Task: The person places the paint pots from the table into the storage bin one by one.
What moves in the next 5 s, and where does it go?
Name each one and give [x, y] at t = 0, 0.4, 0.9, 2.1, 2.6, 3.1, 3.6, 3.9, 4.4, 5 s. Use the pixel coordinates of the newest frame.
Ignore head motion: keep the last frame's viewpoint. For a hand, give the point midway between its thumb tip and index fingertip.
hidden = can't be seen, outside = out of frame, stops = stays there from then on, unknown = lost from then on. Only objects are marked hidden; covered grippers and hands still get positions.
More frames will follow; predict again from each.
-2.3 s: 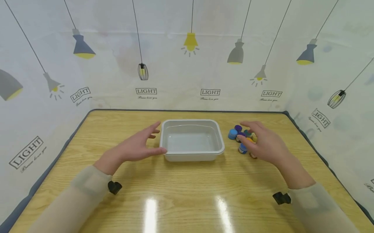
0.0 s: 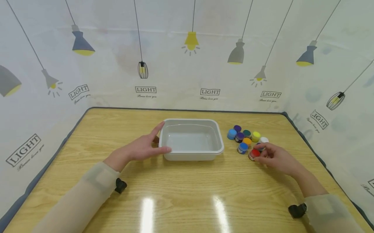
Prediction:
red paint pot: [254, 154] [255, 155] [254, 155] [229, 140] [212, 133] [194, 127] [178, 129] [175, 131] [174, 136] [173, 135]
right hand: [251, 152] [250, 152] [249, 153] [227, 139] [211, 132] [194, 127] [179, 128] [175, 130] [174, 135] [174, 133]

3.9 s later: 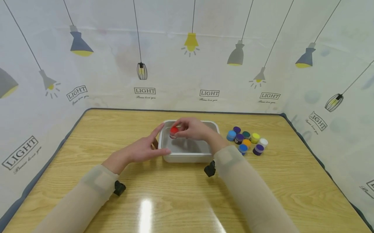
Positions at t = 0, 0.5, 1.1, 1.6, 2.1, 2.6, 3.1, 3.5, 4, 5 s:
right hand: [175, 131] [173, 136] [173, 135] [173, 134] [173, 132] [189, 126] [220, 127] [240, 131] [255, 139] [255, 146]

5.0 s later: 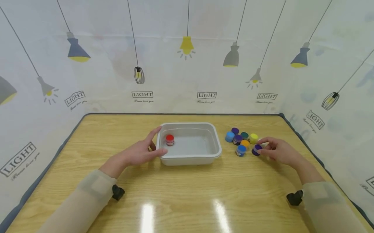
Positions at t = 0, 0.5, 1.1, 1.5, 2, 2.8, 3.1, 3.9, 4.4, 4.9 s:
purple paint pot: [257, 150] [257, 150] [256, 152] [254, 143] [232, 136] [189, 138] [182, 140] [170, 145] stops
right hand: [253, 147] [254, 146] [252, 149] [251, 141] [230, 135] [189, 137] [182, 138] [171, 143] stops

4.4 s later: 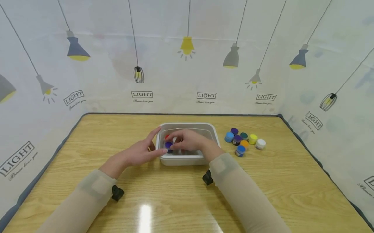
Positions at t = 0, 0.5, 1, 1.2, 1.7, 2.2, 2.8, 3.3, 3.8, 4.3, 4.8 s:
right hand: [170, 144] [170, 144] [170, 143] [170, 140] [186, 135] [216, 134] [245, 143] [258, 143] [257, 140] stops

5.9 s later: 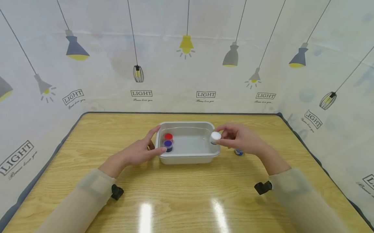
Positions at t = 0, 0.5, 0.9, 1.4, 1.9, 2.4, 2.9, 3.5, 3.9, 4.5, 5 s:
white paint pot: [215, 137] [195, 139] [183, 142] [171, 144] [169, 149] [168, 151] stops
right hand: [214, 138] [195, 139] [183, 142] [172, 143] [170, 148] [170, 150] [169, 150] [169, 149] [169, 144] [193, 134] [226, 132]

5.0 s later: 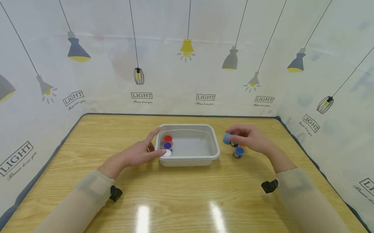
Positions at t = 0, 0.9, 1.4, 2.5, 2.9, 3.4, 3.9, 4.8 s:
yellow paint pot: [251, 140] [251, 140] [250, 140] [247, 133] [225, 131] [200, 133] [182, 135] [178, 140]
right hand: [226, 135] [248, 135] [247, 137] [244, 131] [223, 131] [199, 132] [183, 135] [178, 138]

